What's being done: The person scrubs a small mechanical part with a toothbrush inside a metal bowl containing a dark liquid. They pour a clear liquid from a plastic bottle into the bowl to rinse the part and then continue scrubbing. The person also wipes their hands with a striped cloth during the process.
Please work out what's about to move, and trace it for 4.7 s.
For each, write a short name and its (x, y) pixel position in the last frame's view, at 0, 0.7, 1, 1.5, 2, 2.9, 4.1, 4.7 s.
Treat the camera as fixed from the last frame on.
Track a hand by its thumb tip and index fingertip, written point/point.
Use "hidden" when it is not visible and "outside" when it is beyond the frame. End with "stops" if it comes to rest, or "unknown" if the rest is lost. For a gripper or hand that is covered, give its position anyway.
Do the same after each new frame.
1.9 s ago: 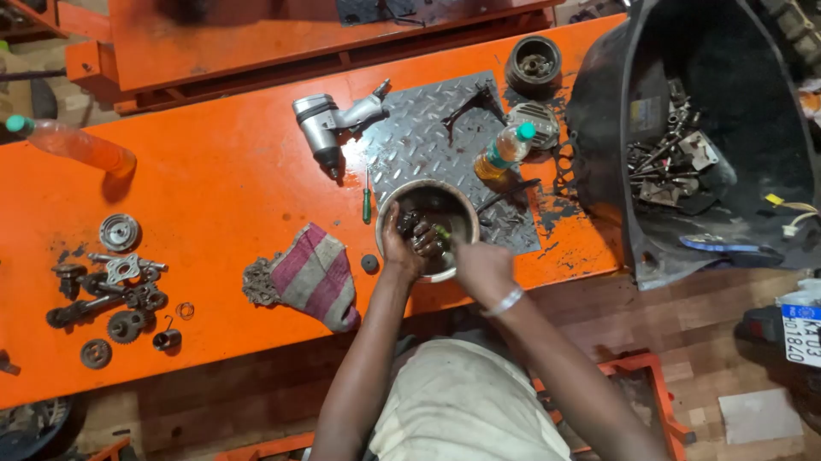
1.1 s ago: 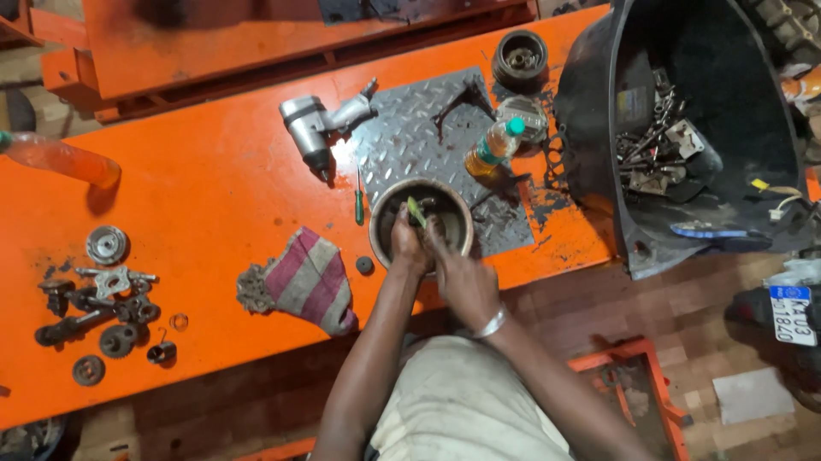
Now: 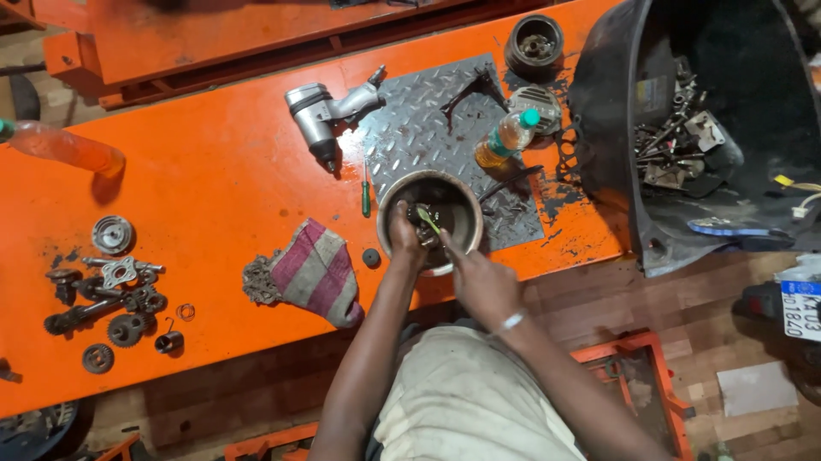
green toothbrush: (435, 229) (449, 208) (457, 216) (453, 206) (452, 225) (428, 226) (446, 228) (431, 220)
left hand: (399, 202)/(412, 199) (401, 201)/(422, 205) (404, 196)/(422, 202) (405, 194)/(429, 203) (411, 197)/(430, 206) (404, 194)/(434, 196) (393, 193)/(414, 208) (405, 201)/(425, 210)
right hand: (461, 263)/(447, 228) (460, 232)/(453, 204) (478, 261)/(465, 222) (465, 239)/(458, 211) (479, 268)/(467, 229) (440, 270)/(438, 232) (467, 247)/(448, 227) (449, 263)/(441, 224)

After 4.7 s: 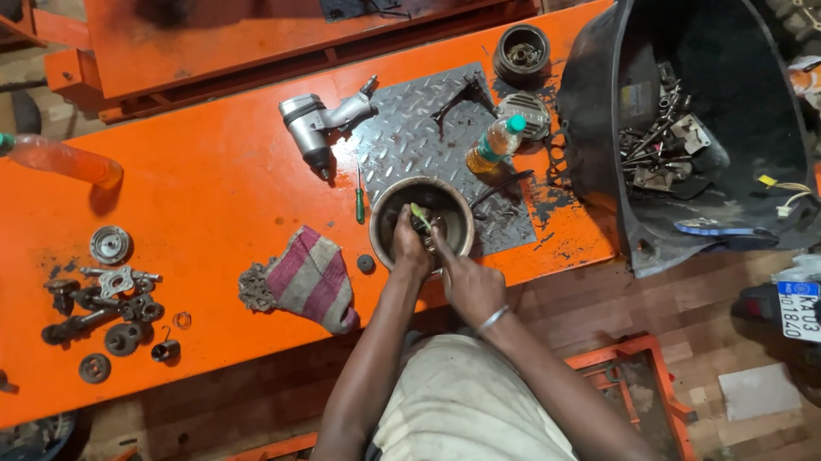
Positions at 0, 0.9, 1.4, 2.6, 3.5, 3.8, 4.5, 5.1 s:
green toothbrush: (427, 224) (429, 222) (441, 220) (449, 231) (434, 242) (453, 214) (436, 235) (435, 222)
left hand: (403, 206)/(422, 215) (398, 208)/(405, 197) (404, 207)/(415, 210) (416, 207)/(424, 207) stops
right hand: (446, 267)/(437, 228) (448, 264)/(438, 224) (459, 243)/(445, 217) (461, 244)/(459, 243) (457, 282)/(441, 245) (468, 236)/(460, 210) (459, 280)/(448, 238) (453, 270)/(447, 230)

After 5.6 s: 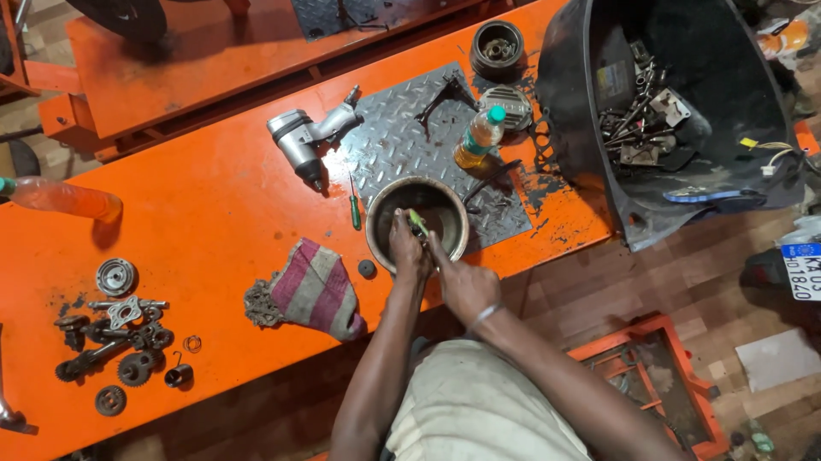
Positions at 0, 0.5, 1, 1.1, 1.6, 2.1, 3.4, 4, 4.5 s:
green toothbrush: (425, 229) (432, 217) (422, 236) (417, 240) (420, 219) (422, 218) (420, 237) (435, 244) (419, 236)
left hand: (396, 211)/(411, 213) (396, 206)/(408, 209) (397, 213)/(411, 215) (392, 213)/(401, 207) (395, 203)/(399, 199) (400, 208)/(408, 207) (392, 209)/(401, 202) (396, 212)/(406, 203) (398, 211)/(412, 209)
right hand: (449, 281)/(436, 237) (450, 241)/(435, 212) (450, 276)/(433, 239) (444, 277)/(428, 241) (447, 262)/(431, 222) (444, 260)/(435, 220) (442, 275)/(430, 239) (451, 254)/(443, 248) (444, 277)/(428, 239)

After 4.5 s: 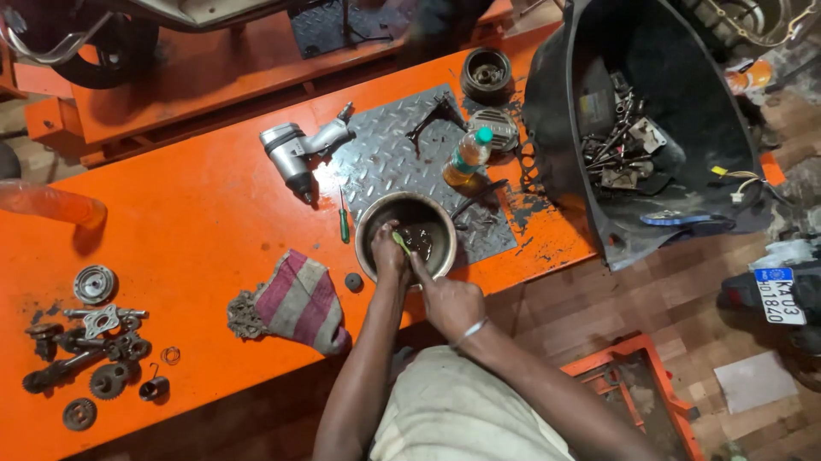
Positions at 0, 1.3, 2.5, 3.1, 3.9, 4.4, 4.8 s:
green toothbrush: (407, 250) (428, 250) (413, 252) (431, 246) (427, 238) (426, 235) (419, 255)
small dark metal part: (399, 237) (398, 241) (402, 233) (419, 229) (410, 238) stops
left hand: (386, 226)/(400, 223) (392, 223)/(398, 241) (385, 222)/(404, 228) (411, 219)/(418, 217) (399, 230)/(406, 224) (397, 219)/(413, 211) (400, 221)/(416, 235)
right hand: (431, 290)/(415, 252) (458, 265)/(428, 246) (429, 276)/(418, 251) (446, 267)/(438, 253) (445, 260)/(437, 239) (449, 263)/(437, 237) (446, 277)/(427, 256)

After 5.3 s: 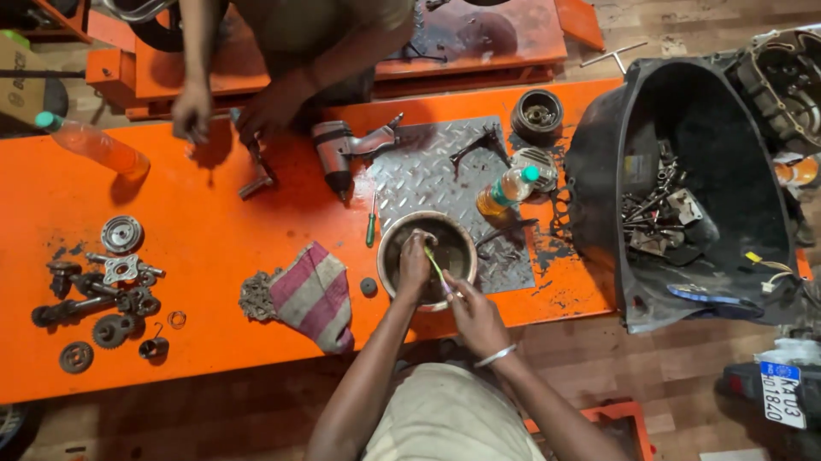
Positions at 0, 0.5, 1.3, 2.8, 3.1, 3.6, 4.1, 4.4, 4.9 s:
green toothbrush: (440, 273) (447, 268) (427, 258) (434, 258) (442, 240) (441, 259) (423, 269) (444, 258) (457, 252)
left hand: (421, 238)/(426, 237) (423, 229)/(425, 243) (405, 231)/(422, 240) (415, 228)/(435, 241) (433, 237)/(431, 242) (424, 232)/(425, 237) (403, 228)/(414, 223) (417, 241)/(414, 224) (424, 243)/(422, 223)
right hand: (450, 295)/(447, 272) (461, 290)/(454, 265) (444, 296)/(438, 263) (451, 296)/(443, 259) (456, 271)/(450, 241) (461, 299)/(452, 262) (445, 300)/(434, 271) (461, 273)/(452, 260) (476, 289)/(469, 257)

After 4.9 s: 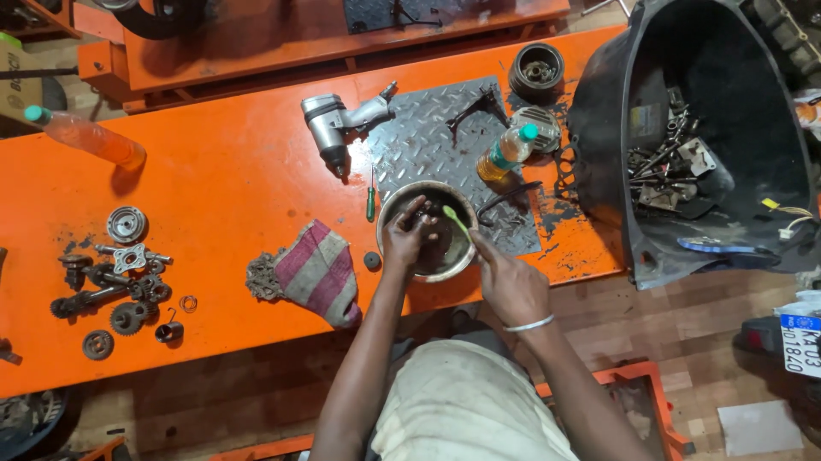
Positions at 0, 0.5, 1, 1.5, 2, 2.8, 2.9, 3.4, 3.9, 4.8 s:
green toothbrush: (460, 225) (451, 218) (445, 225) (435, 228) (441, 233) (446, 227) (452, 238) (469, 243) stops
small dark metal part: (417, 220) (422, 227) (422, 225) (421, 220) (413, 226) (426, 227) (424, 230) (435, 227) (450, 214) (447, 218)
plastic bottle with green cap and green label: (507, 154) (507, 154) (507, 154) (507, 154) (507, 154) (507, 154) (507, 154) (536, 154) (551, 188) (507, 268)
left hand: (427, 217)/(424, 197) (434, 227)/(413, 198) (407, 216)/(424, 210) (409, 205)/(423, 198) (397, 212)/(416, 221) (423, 214)/(431, 225) (422, 220)/(424, 227) (433, 208)/(438, 220) (455, 212)/(455, 212) (448, 200)/(454, 222)
right hand: (481, 262)/(473, 230) (470, 251)/(460, 222) (467, 265)/(454, 229) (461, 264)/(445, 229) (460, 249)/(448, 229) (451, 233)/(450, 216) (458, 214)/(465, 195) (513, 147)/(519, 135) (523, 207)/(536, 179) (469, 280)/(485, 236)

